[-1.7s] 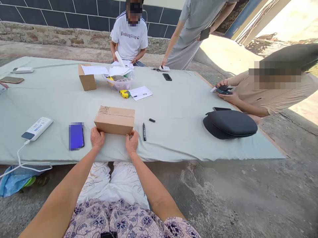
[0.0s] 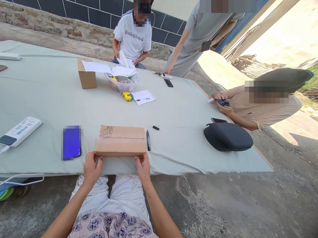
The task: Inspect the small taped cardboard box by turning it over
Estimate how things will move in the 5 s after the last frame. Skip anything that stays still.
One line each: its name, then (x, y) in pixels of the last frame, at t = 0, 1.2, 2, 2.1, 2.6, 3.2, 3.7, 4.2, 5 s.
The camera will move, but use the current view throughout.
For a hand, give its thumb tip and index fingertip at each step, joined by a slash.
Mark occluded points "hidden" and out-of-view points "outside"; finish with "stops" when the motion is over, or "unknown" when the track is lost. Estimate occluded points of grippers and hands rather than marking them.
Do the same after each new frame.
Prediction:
small taped cardboard box: (121, 141) (119, 129) (119, 128) (119, 128) (121, 129) (123, 132) (123, 123) stops
left hand: (101, 157)/(99, 156) (118, 139)/(99, 130) (103, 143)/(98, 140) (103, 144)/(99, 140) (101, 144)/(98, 142) (102, 146)/(97, 141) (112, 135)/(101, 127) (118, 128)/(102, 123) (110, 132)/(102, 126)
right hand: (137, 156)/(138, 154) (127, 138)/(138, 134) (138, 143)/(136, 141) (136, 144)/(136, 141) (139, 147)/(143, 141) (139, 150)/(145, 146) (133, 136)/(141, 132) (131, 127)/(141, 127) (135, 132)/(143, 127)

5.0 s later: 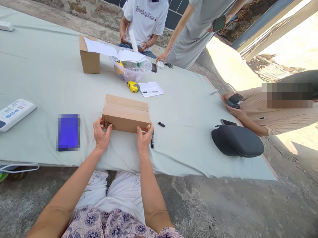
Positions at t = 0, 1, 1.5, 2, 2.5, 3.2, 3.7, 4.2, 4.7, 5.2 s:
small taped cardboard box: (126, 114) (124, 113) (125, 114) (125, 114) (125, 113) (125, 114) (121, 112) (126, 118) (131, 118) (132, 118)
left hand: (111, 125)/(102, 117) (105, 124)/(102, 125) (103, 123)/(101, 124) (103, 125)/(102, 124) (103, 125)/(102, 125) (103, 124)/(101, 125) (95, 122)/(94, 121) (110, 122)/(116, 121) (116, 122)/(118, 121) (120, 124)/(120, 121)
right hand: (139, 127)/(148, 122) (139, 132)/(141, 129) (143, 131)/(141, 131) (143, 132)/(142, 132) (141, 132)/(142, 131) (141, 133)/(141, 133) (134, 134)/(132, 134) (147, 132)/(146, 129) (158, 132)/(159, 127) (129, 123)/(139, 117)

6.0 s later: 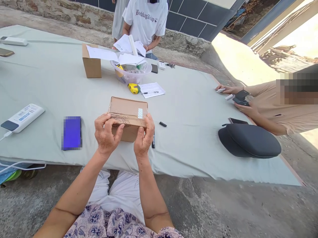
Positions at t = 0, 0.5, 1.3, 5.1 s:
small taped cardboard box: (128, 118) (128, 119) (127, 121) (134, 129)
left hand: (121, 125)/(117, 122) (117, 127)/(117, 121) (107, 132)/(103, 129) (108, 143)/(109, 140)
right hand: (142, 128)/(145, 116) (131, 139)/(137, 129) (143, 144)/(147, 137) unknown

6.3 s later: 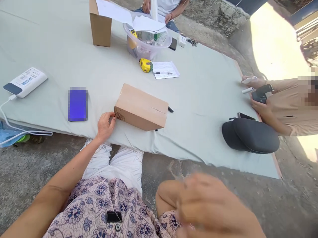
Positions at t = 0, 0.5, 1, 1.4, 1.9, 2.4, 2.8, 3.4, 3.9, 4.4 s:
small taped cardboard box: (141, 108) (138, 107) (139, 107) (142, 106) (148, 98) (149, 97) (151, 96) (135, 90) (128, 97) (141, 103)
black marker pen: (157, 130) (163, 121) (170, 113) stops
left hand: (113, 118)/(115, 115) (113, 118)/(114, 114) (110, 115)/(110, 112) (122, 101)/(117, 93) (114, 101)/(109, 91) (136, 101)/(138, 92) (138, 103)/(141, 95) (115, 96)/(120, 89) (96, 96)/(100, 96) (114, 91)/(117, 87)

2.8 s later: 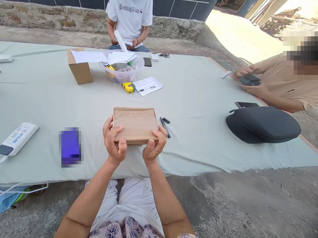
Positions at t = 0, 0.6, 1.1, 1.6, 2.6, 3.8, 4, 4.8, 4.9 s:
small taped cardboard box: (135, 126) (116, 126) (116, 128) (133, 127) (127, 127) (131, 135) (134, 135) (122, 131) (129, 130)
left hand: (123, 137)/(124, 128) (98, 136)/(103, 127) (84, 137)/(89, 134) (100, 128)/(103, 121) (101, 129)/(102, 119) (127, 141)/(128, 128) (127, 140)/(131, 131) (109, 141)/(111, 132) (108, 140)/(110, 130)
right hand: (151, 141)/(151, 132) (131, 140)/(134, 127) (136, 142)/(140, 131) (150, 139)/(150, 133) (147, 141)/(150, 133) (142, 140)/(138, 134) (153, 141)/(147, 137) (147, 150)/(145, 135) (152, 148)/(152, 135)

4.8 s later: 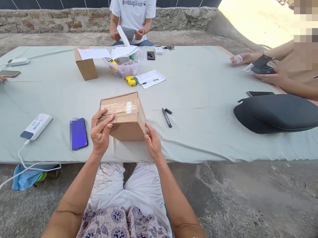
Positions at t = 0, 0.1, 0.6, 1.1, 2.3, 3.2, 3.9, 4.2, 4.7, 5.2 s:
small taped cardboard box: (123, 117) (129, 116) (128, 125) (130, 125) (131, 125) (129, 117) stops
left hand: (111, 124)/(113, 116) (110, 123)/(113, 116) (105, 123)/(104, 115) (122, 124)/(117, 116) (126, 127)/(117, 117) (112, 116)/(108, 108) (124, 124)/(111, 115) (113, 125)/(111, 117) (112, 128)/(115, 128) (110, 132)/(113, 126)
right hand: (146, 136)/(146, 124) (151, 133)/(152, 122) (137, 133)/(142, 123) (131, 134)/(143, 123) (150, 117)/(148, 110) (145, 118)/(148, 113) (143, 123)/(143, 121) (153, 125)/(151, 118) (151, 129)/(149, 124) (150, 130)/(149, 124)

